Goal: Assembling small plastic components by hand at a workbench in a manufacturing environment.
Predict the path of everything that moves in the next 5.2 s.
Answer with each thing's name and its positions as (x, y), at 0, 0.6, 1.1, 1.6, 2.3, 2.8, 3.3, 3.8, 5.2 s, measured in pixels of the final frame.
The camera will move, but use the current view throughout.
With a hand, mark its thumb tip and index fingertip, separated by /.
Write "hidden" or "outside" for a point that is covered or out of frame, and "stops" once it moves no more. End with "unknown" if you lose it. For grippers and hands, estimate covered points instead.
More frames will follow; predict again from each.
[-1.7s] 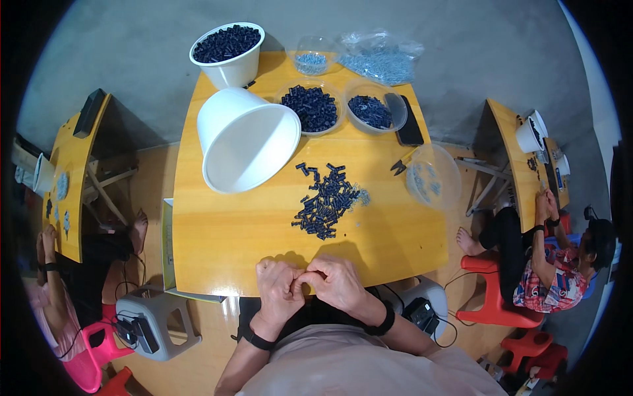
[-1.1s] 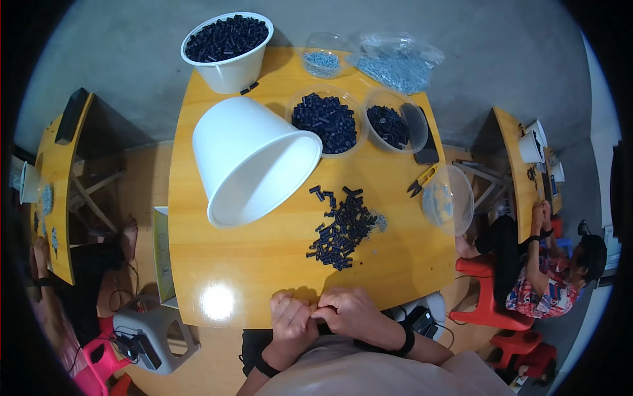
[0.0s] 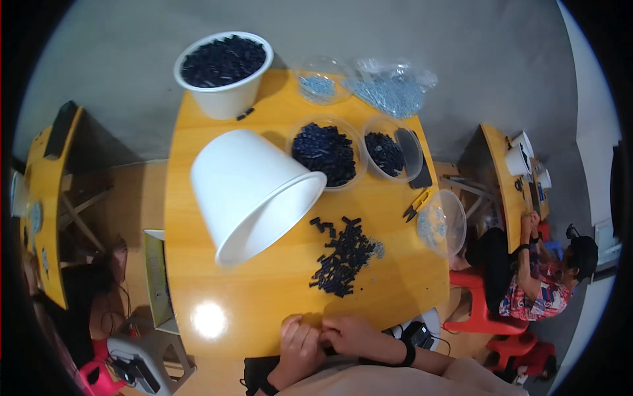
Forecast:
left hand: (319, 335)/(317, 335) outside outside (199, 351)/(206, 357) unknown
right hand: (323, 335)/(326, 334) outside outside (313, 381)/(312, 375) (377, 279)/(382, 271) (389, 282)/(388, 279) (373, 230)/(372, 231) (345, 215)/(345, 212) (345, 368)/(348, 371)

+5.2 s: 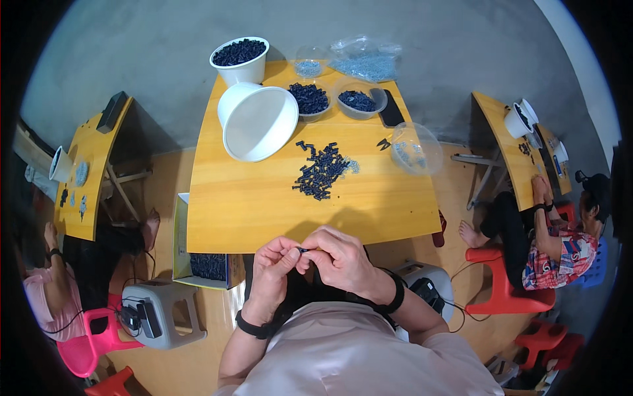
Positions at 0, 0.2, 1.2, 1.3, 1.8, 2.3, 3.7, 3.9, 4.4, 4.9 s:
black plastic sleeve: (302, 250) (310, 241) (307, 230) (306, 228) (315, 233) (348, 200) stops
left hand: (296, 248)/(301, 250) (301, 240)/(308, 241) (301, 226)/(306, 231) (300, 224)/(305, 228) (309, 230)/(314, 235) (286, 220)/(285, 216) (280, 221)/(279, 218) (281, 221)/(280, 218) (282, 221)/(281, 218) (292, 225)/(291, 221)
right hand: (310, 251)/(310, 248) (316, 242)/(317, 241) (340, 219)/(331, 212) (338, 217)/(329, 213) (325, 229)/(325, 229) (353, 202)/(355, 199) (367, 174)/(365, 173) (369, 175)/(367, 174) (360, 190)/(361, 185) (351, 201)/(352, 193)

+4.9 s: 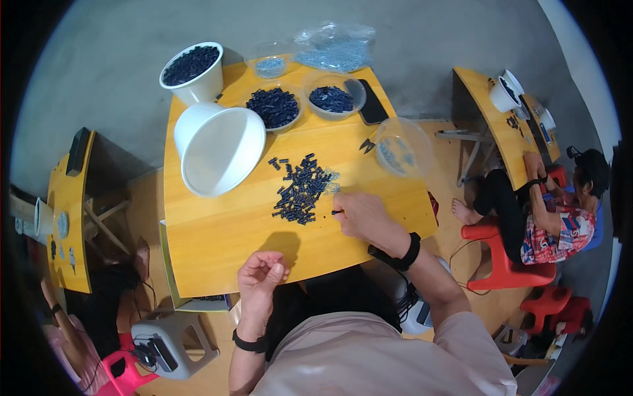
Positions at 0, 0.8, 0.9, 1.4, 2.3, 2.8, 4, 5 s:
black plastic sleeve: (336, 212) (282, 263) (282, 263) (284, 263) (287, 277) (292, 289) (306, 290) (268, 240)
small metal insert: hidden hidden hidden (327, 249) (312, 266) (306, 289) (310, 293) hidden
left hand: (279, 261)/(278, 255) (275, 262)/(283, 264) (272, 261)/(280, 263) (273, 262)/(282, 266) (278, 277)/(285, 275) (282, 295)/(288, 289) (302, 295)/(300, 294) (266, 240)/(268, 236)
right hand: (339, 216)/(338, 206) (324, 239)/(319, 235) (330, 233)/(324, 231) (325, 254)/(310, 251) (314, 268)/(314, 264) (309, 287)/(313, 283) (317, 290)/(315, 291) (336, 206)/(334, 197)

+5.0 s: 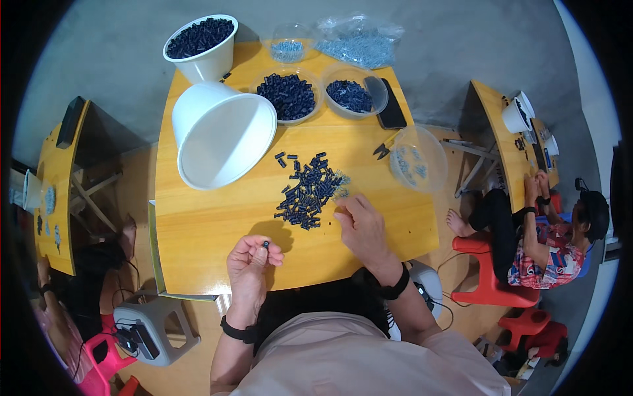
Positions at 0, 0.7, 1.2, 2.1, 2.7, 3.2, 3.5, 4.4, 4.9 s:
black plastic sleeve: (265, 245) (270, 246) (253, 256) (234, 253) (247, 254) (244, 253) (234, 252) (289, 333) (296, 337)
black plastic cap: hidden hidden hidden hidden hidden (307, 164) (307, 213) (300, 344) (313, 350)
left hand: (263, 244)/(266, 240) (268, 246)/(271, 242) (250, 257)/(253, 256) (233, 255)/(233, 254) (245, 255)/(245, 255) (243, 255)/(244, 254) (233, 251)/(234, 252) (286, 335)/(285, 333) (291, 338)/(292, 337)
right hand: (341, 215)/(340, 205) (336, 210)/(333, 207) (334, 215)/(332, 210) (304, 166)/(302, 160) (304, 164)/(304, 156) (306, 159)/(304, 155) (310, 206)/(303, 205) (311, 334)/(306, 339) (325, 338)/(324, 347)

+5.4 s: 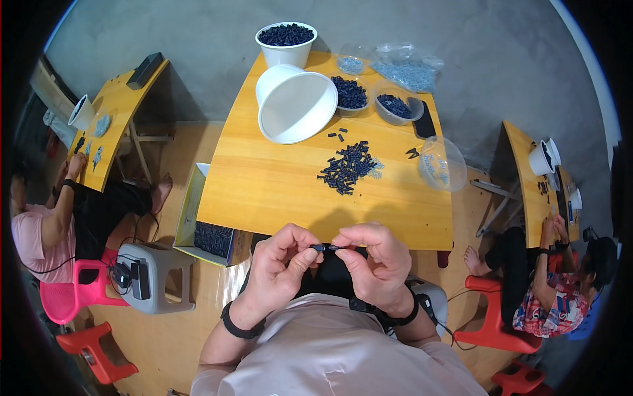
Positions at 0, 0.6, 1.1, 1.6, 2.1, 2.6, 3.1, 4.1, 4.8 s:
black plastic sleeve: (318, 247) (327, 250) (330, 253) (330, 255) (327, 249) (329, 244) hidden hidden hidden
left hand: (314, 248)/(314, 248) (323, 253)/(321, 250) (324, 255)/(323, 254) (326, 254)/(322, 256) (328, 247)/(328, 251) (324, 242)/(325, 238) (327, 248)/(329, 242) (311, 230)/(317, 226) (317, 239)/(318, 234)
right hand: (341, 252)/(345, 233) (350, 252)/(355, 236) (349, 253)/(350, 239) (349, 250)/(352, 238) (339, 250)/(345, 238) (339, 246)/(345, 231) (330, 248)/(326, 234) (317, 227)/(324, 229) (322, 235)/(329, 236)

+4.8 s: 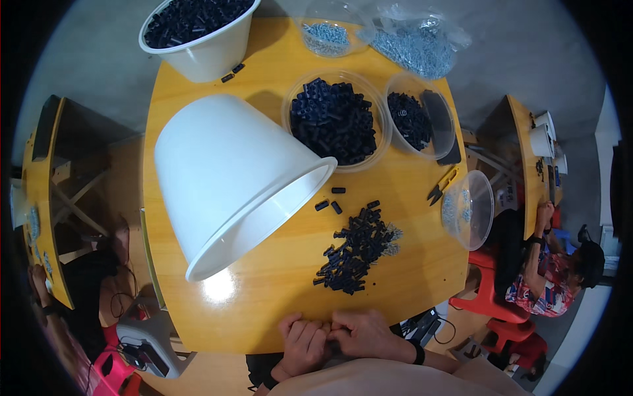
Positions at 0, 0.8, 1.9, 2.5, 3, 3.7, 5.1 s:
black plastic sleeve: (338, 190) (338, 190) (338, 190) (338, 193) (333, 265) outside (293, 332)
left hand: (325, 331)/(326, 329) (214, 352)/(215, 355) outside/(164, 387) (297, 307)/(293, 299) (295, 309)/(298, 301) (313, 394)/(324, 388) (290, 323)/(287, 324)
right hand: (331, 331)/(340, 331) (364, 292)/(373, 283) (388, 263)/(382, 260) (350, 193)/(348, 184) (343, 255)/(342, 249) (337, 391)/(333, 394) (392, 166)/(395, 147)

